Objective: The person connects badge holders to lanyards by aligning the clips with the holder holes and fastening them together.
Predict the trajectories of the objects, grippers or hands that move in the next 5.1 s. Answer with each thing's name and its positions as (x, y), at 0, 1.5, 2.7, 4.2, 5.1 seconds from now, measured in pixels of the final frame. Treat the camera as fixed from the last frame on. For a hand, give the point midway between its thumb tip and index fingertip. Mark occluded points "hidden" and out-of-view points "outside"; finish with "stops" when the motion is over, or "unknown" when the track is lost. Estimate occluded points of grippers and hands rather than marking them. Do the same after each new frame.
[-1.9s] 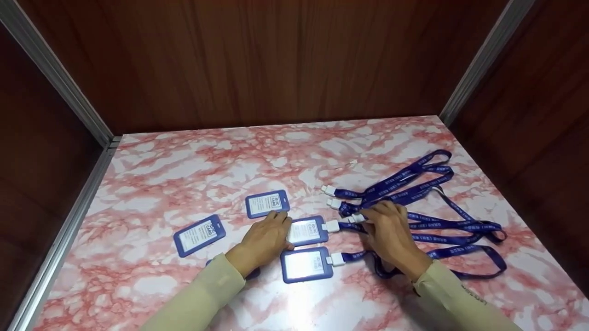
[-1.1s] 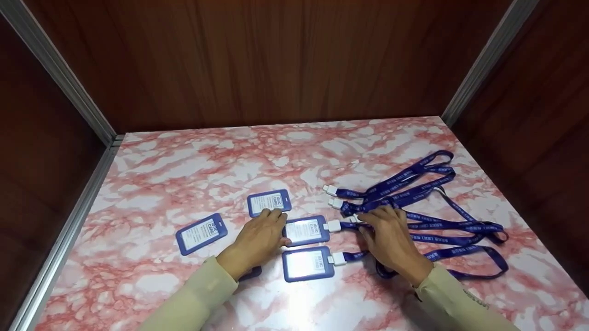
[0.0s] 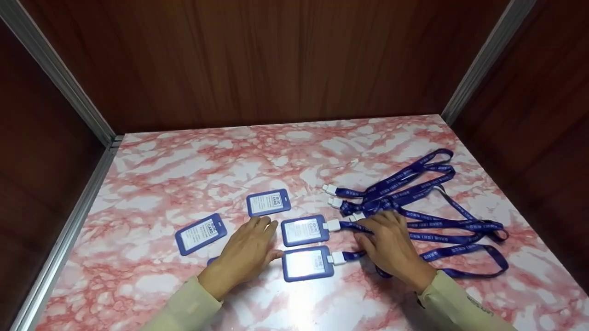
left hand: (285, 234) (275, 245) (274, 246) stops
right hand: (360, 225) (368, 218) (364, 213) (369, 219) (365, 225)

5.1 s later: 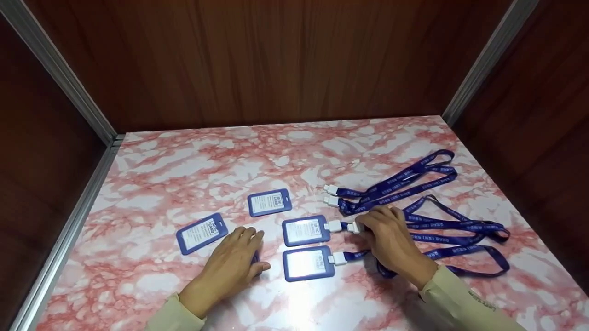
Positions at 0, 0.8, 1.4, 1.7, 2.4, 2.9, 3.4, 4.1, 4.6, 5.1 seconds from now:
blue lanyard with white clip: (430, 206) (430, 210) (429, 214) (428, 214) (427, 217) (426, 218) (424, 219) (422, 219) (420, 221) (417, 222)
left hand: (271, 245) (269, 246) (269, 246) (268, 246) (264, 247) (257, 253) (250, 259) (249, 259) (252, 257) (253, 256)
right hand: (367, 225) (360, 227) (356, 228) (350, 230) (341, 233) (341, 232) (342, 228) (340, 229) (335, 232) (332, 234)

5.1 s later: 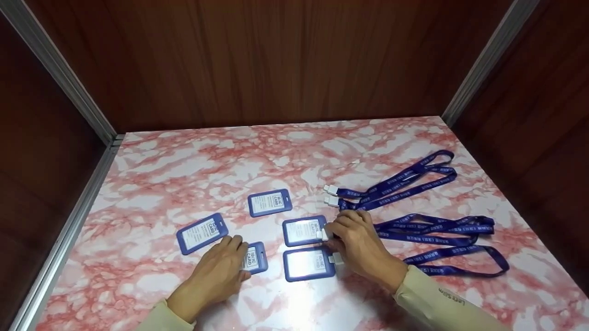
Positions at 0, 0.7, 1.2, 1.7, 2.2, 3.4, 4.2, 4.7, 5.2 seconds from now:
blue lanyard with white clip: (417, 222) (413, 223) (410, 223) (408, 224) (405, 224) (400, 224) (396, 224) stops
right hand: (332, 234) (326, 236) (320, 238) (320, 238) (314, 239) (303, 243) (296, 245) (291, 247) (289, 248)

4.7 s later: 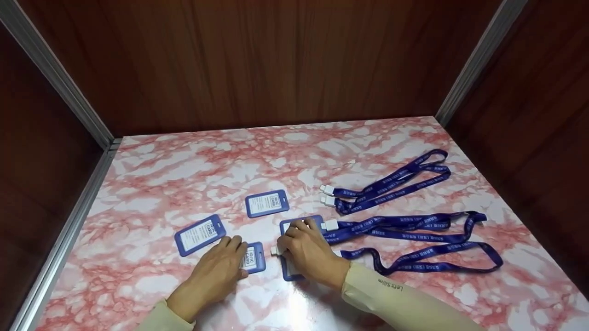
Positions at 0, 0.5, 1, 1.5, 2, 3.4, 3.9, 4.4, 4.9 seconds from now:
right hand: (288, 246) (286, 248) (282, 249) (280, 250) (281, 250) (279, 250) (281, 253) (281, 236) (294, 228)

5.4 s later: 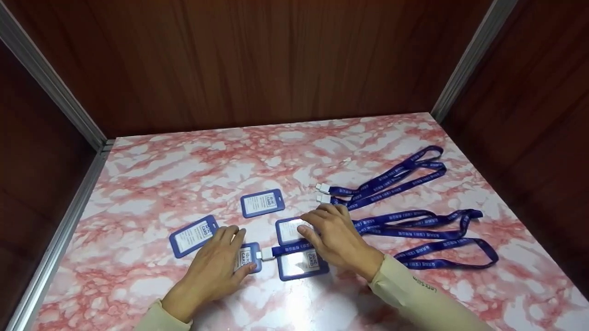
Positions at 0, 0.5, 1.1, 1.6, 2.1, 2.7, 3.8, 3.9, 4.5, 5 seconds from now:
right hand: (304, 220) (311, 221) (320, 219) (326, 216) (331, 213) (333, 212) (332, 201) stops

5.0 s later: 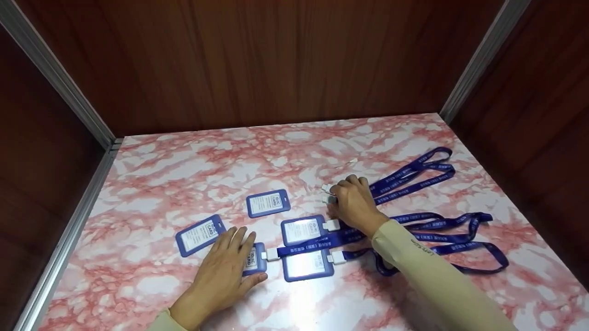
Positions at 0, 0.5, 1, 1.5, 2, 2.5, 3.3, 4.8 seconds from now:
right hand: (336, 198) (338, 201) (338, 200) (338, 203) (335, 201) (332, 200) (329, 202) (321, 204)

